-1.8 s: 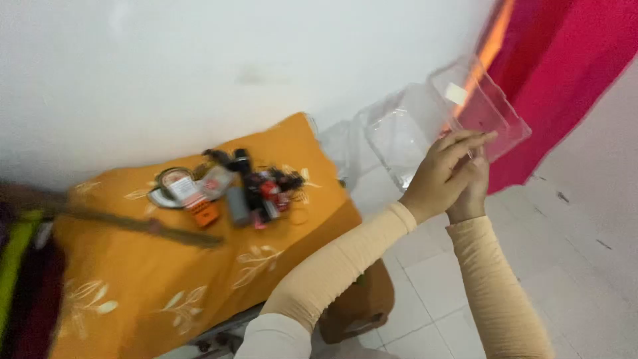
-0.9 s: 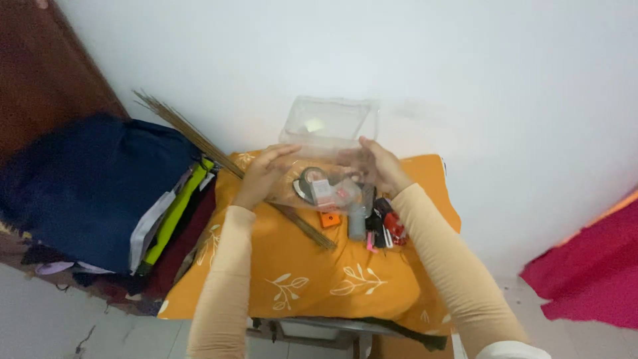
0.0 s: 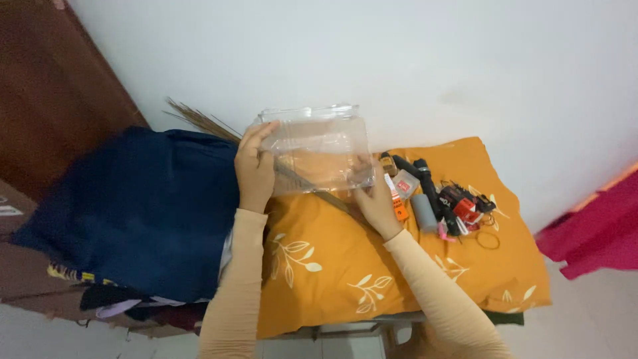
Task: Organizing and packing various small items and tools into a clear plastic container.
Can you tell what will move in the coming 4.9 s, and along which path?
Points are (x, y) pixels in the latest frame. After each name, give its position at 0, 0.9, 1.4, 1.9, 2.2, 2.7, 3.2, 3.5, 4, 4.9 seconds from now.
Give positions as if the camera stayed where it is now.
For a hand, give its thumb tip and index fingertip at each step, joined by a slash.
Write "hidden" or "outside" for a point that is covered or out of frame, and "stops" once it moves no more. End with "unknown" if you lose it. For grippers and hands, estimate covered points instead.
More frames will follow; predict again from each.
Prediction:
clear plastic hinged container: (313, 152) (353, 148) (342, 159) (338, 164) (339, 166) (340, 165) (328, 162) (326, 180) (323, 181) (319, 183)
thin stick broom: (284, 170) (364, 154) stops
left hand: (263, 154)/(277, 123) (310, 146)/(324, 122) (305, 156)/(317, 141) (307, 165)/(313, 145) (306, 169)/(312, 145) (310, 168)/(315, 147) (287, 169)/(295, 141) (299, 180)/(303, 165) (299, 179)/(299, 166) (292, 179)/(294, 164)
right hand: (356, 178)/(364, 155) (419, 152)/(411, 153) (391, 155)/(394, 137) (374, 178)/(378, 147) (377, 180)/(380, 147) (376, 179)/(382, 149) (376, 180)/(379, 146) (362, 199)/(363, 172) (362, 199)/(360, 170) (359, 201)/(357, 173)

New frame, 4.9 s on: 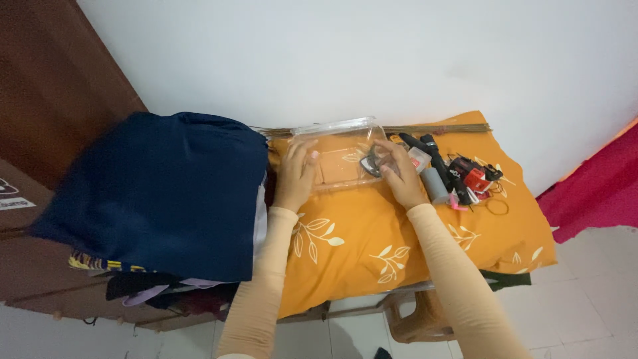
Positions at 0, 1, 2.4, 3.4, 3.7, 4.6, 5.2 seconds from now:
clear plastic hinged container: (341, 156) (352, 158) (350, 162) (343, 161) (344, 162) (351, 162) (352, 162)
small red and black box: (472, 176) (472, 176) (472, 172) (336, 184) (334, 193) stops
left hand: (314, 153)/(314, 139) (353, 195)/(306, 152) (350, 200)/(307, 156) stops
right hand: (382, 170)/(378, 143) (396, 166)/(394, 145) (462, 175)/(481, 169) (341, 191)/(344, 178) (340, 192)/(345, 186) (435, 175)/(442, 169) (430, 178)/(436, 173)

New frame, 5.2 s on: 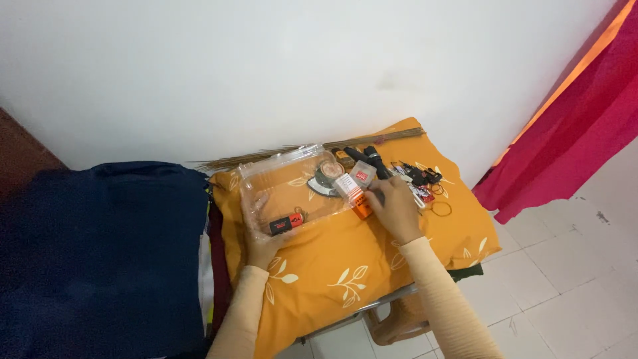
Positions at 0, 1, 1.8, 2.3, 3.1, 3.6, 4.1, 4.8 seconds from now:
orange and white box: (354, 196) (282, 195) (278, 215) (279, 214) (279, 214) (275, 198) stops
right hand: (371, 194)/(375, 189) (295, 196)/(292, 182) (290, 216)/(281, 207) (291, 220)/(282, 207) (291, 218)/(284, 209) (286, 190)/(276, 181) (277, 203)/(277, 192) (275, 199)/(275, 192)

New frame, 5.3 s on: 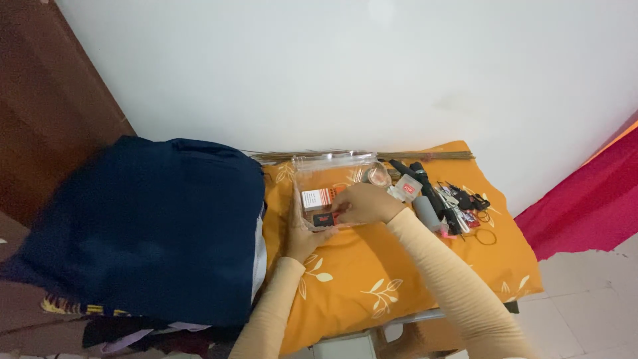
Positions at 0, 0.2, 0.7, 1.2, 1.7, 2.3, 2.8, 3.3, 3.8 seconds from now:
right hand: (338, 222)/(334, 213) (340, 218)/(339, 211) (335, 222)/(336, 212) (333, 212)/(333, 205) (332, 219)/(324, 203) (338, 200)/(338, 186) (338, 209)/(336, 187) (340, 202)/(342, 186) (397, 179)/(410, 184)

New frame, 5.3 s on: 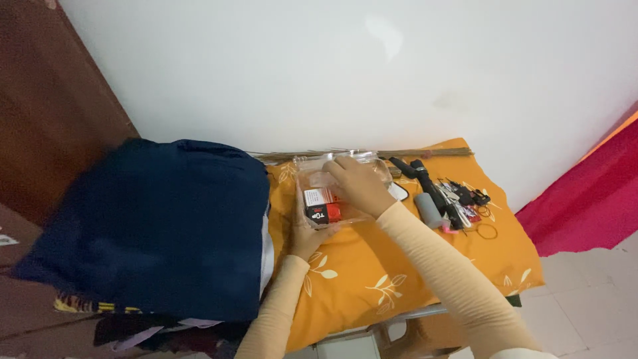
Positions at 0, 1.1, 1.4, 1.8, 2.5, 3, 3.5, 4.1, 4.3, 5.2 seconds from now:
small clear case with red label: (320, 181) (317, 185) (318, 188) stops
white oval pad with black rim: (394, 191) (394, 191) (394, 191) (394, 191) (394, 191) (385, 186) (388, 185) (392, 189) (397, 181) (345, 175)
left hand: (341, 228)/(299, 180) (343, 227)/(298, 178) (343, 227)/(299, 179) (341, 227)/(297, 179) (340, 225)/(301, 179) (342, 223)/(302, 179) (341, 223)/(304, 184) (327, 221)/(292, 180) stops
right hand: (331, 187)/(328, 171) (331, 186)/(320, 171) (334, 189)/(326, 175) (326, 207)/(326, 187) (358, 178)/(361, 173) (387, 193)/(390, 184) (391, 201)/(389, 180) (396, 198)/(392, 183) (404, 192)/(401, 179) (359, 169)/(358, 163)

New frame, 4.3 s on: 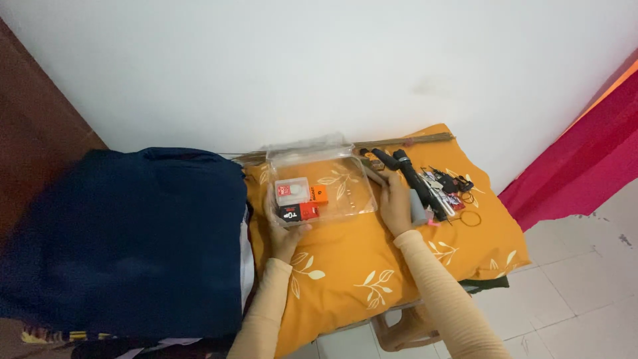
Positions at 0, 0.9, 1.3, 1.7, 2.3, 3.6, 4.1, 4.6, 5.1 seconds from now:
white oval pad with black rim: (377, 177) (321, 177) (307, 179) stops
black flashlight: (412, 176) (412, 176) (412, 176) (412, 176) (412, 176) (420, 167) (404, 141) (323, 181) (303, 156)
right hand: (385, 186)/(381, 173) (336, 169)/(334, 163) (329, 166)/(330, 162) (328, 172)/(325, 167) (408, 151)/(410, 148) (414, 171)/(420, 163) (406, 146)/(402, 134) (335, 190)/(320, 175) (313, 168)/(298, 150)

